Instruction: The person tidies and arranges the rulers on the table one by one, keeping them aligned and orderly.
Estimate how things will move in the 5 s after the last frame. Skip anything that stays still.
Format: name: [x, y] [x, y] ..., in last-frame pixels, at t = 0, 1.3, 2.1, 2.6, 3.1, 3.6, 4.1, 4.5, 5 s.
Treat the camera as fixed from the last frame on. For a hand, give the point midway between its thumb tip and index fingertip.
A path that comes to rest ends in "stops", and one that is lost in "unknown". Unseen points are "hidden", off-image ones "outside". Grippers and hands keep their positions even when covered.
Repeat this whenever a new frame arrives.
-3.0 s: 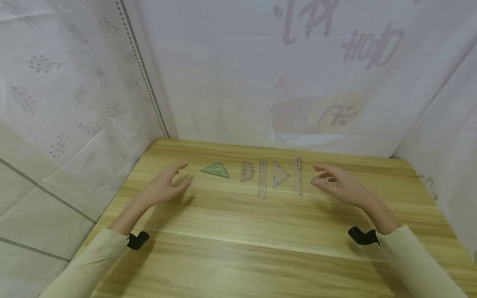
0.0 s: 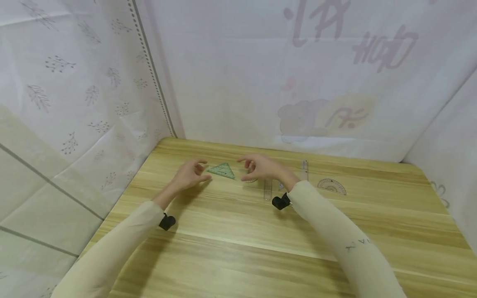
right hand: [233, 170] [225, 167] [222, 170] stops

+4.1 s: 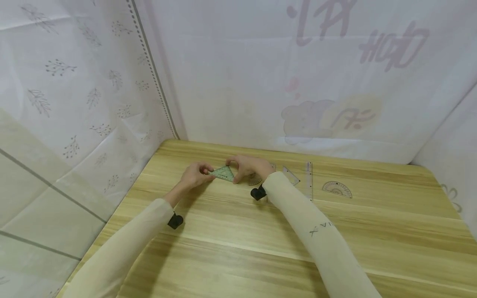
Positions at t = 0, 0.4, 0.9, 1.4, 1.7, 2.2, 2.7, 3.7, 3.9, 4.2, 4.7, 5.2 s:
green transparent triangle ruler: [224, 174] [224, 174] [223, 175] [221, 173] [221, 172] [222, 171] [224, 167] [231, 171] [233, 173] [235, 175] [238, 183] [237, 189]
left hand: [207, 175] [207, 174] [207, 176] [205, 176] [205, 175] [204, 175] [206, 171] [213, 175] [214, 177] [216, 180] [219, 188] [217, 194]
right hand: [222, 174] [223, 174] [222, 174] [227, 179] [227, 178] [228, 175] [230, 172] [238, 177] [240, 179] [242, 183] [247, 190] [246, 196]

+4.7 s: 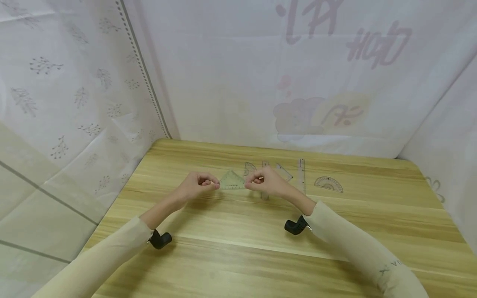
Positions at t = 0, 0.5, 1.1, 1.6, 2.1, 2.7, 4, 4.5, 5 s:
green transparent triangle ruler: [232, 181] [230, 187] [229, 195] [227, 202] [225, 207] [219, 208] stops
left hand: [212, 187] [211, 192] [209, 201] [207, 208] [206, 212] [200, 212] [196, 211] [196, 211] [196, 207]
right hand: [240, 188] [239, 193] [238, 202] [236, 210] [233, 216] [227, 217] [224, 215] [224, 215] [230, 212]

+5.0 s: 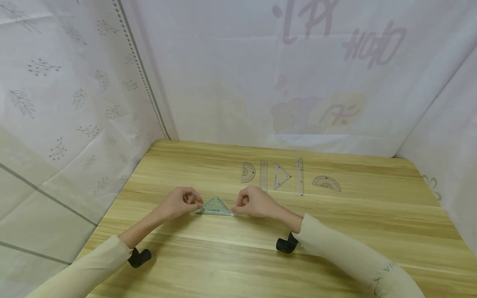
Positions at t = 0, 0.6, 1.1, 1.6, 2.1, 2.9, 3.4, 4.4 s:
left hand: [195, 207] [204, 202] [214, 194] [218, 189] [221, 187] [225, 186] [227, 184] [233, 180]
right hand: [229, 212] [250, 209] [263, 203] [273, 197] [274, 190] [269, 185] [264, 179] [255, 170]

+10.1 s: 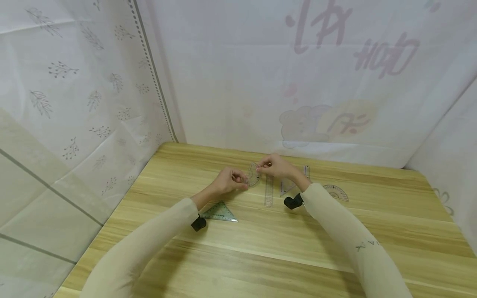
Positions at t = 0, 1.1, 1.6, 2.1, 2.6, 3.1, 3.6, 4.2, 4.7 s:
clear semicircular protractor: [253, 175] [255, 180] [257, 182] [260, 187] [263, 195] [262, 203] [260, 210] [260, 212] [259, 215]
left hand: [242, 186] [244, 191] [246, 195] [248, 199] [250, 208] [249, 217] [247, 225] [247, 227] [246, 231]
right hand: [251, 172] [254, 176] [256, 179] [259, 184] [261, 192] [261, 199] [259, 206] [259, 208] [258, 210]

